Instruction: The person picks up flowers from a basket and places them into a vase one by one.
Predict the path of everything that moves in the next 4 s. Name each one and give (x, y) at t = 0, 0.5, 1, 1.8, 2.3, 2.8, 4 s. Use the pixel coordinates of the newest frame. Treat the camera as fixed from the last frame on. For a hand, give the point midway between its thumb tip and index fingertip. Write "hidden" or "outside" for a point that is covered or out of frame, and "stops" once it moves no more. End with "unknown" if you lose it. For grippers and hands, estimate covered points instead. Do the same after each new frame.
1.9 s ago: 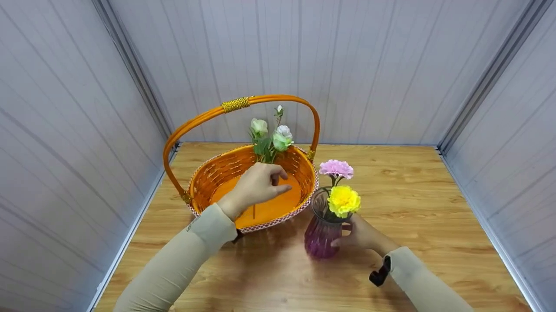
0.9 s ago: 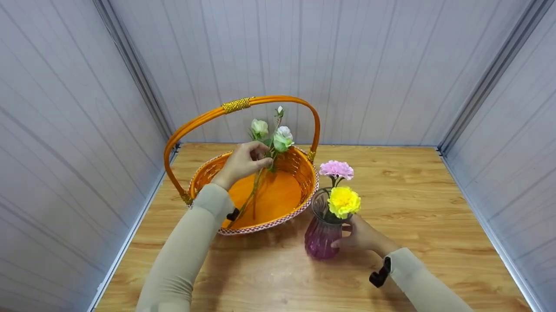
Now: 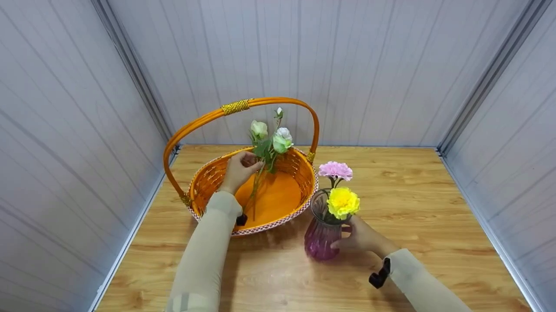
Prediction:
light green rose: (273, 156) (273, 156) (273, 156) (275, 160) (275, 155) (270, 147) (265, 140)
left hand: (257, 159) (260, 175) (258, 182) (259, 186) (263, 181) (261, 169) (262, 159)

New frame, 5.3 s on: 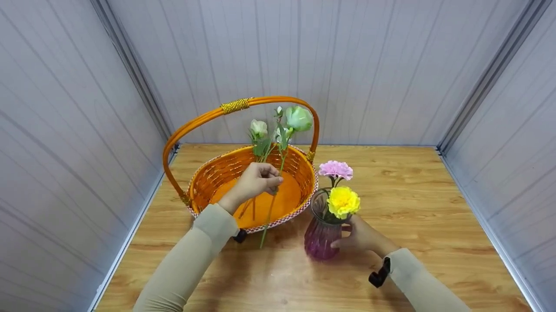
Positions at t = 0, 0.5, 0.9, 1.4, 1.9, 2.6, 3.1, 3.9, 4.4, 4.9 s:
light green rose: (285, 150) (286, 145) (268, 143) (256, 141) (275, 145) (297, 148) (310, 154) (334, 159) (340, 164) (340, 172)
left hand: (280, 178) (287, 171) (278, 161) (273, 153) (294, 166) (308, 163) (317, 169) (332, 175) (334, 180) (333, 188)

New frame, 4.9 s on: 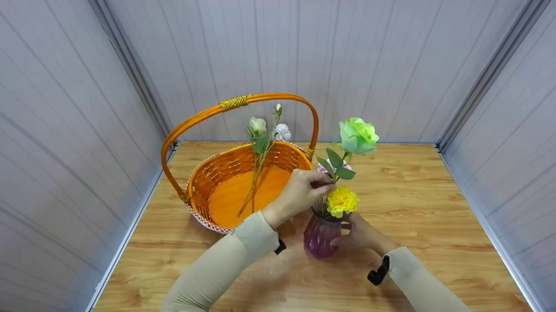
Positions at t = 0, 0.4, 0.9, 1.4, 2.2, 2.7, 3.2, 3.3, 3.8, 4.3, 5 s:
light green rose: (340, 170) (335, 180) stops
left hand: (332, 185) (329, 190) (307, 188) (288, 176) (271, 154) (264, 149) (255, 148) (253, 150) (252, 165) (252, 171) (251, 172)

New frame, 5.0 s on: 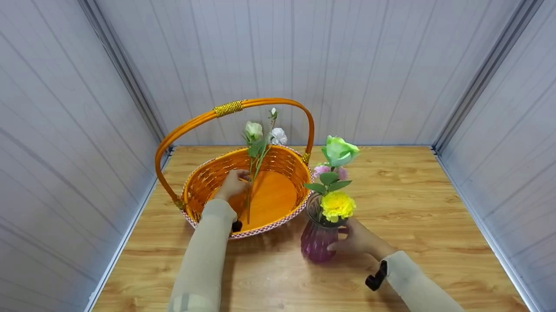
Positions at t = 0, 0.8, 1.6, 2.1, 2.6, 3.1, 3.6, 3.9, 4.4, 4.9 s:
cream white rose: (253, 154) (246, 149) (240, 146) (238, 145) (237, 147) (241, 155) (240, 161) (241, 165) (239, 165) (228, 166)
left hand: (247, 177) (246, 170) (245, 160) (248, 158) (252, 160) (264, 165) (271, 167) (275, 169) (275, 173) (265, 172)

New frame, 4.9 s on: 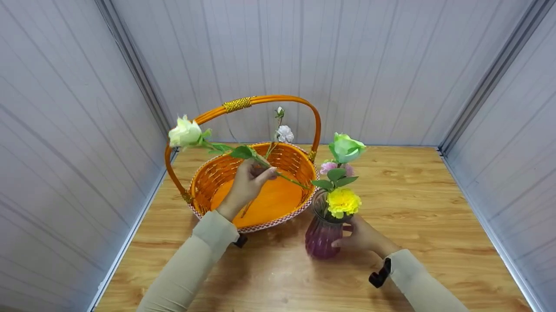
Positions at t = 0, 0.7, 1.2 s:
cream white rose: (243, 153) (233, 142) (231, 137)
left hand: (272, 167) (260, 159) (263, 156)

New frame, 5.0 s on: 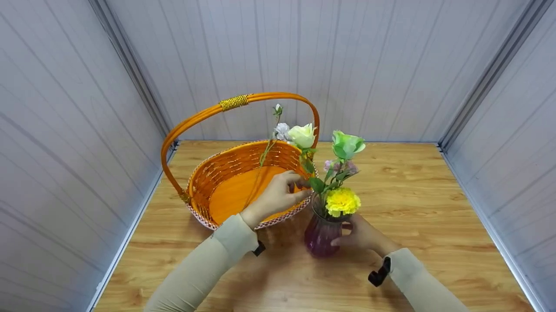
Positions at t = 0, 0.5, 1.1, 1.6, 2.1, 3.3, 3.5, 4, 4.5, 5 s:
left hand: (308, 190) (293, 183) (277, 168) (272, 160) (267, 154) (261, 163) (260, 165) (259, 169) (257, 168) (261, 166)

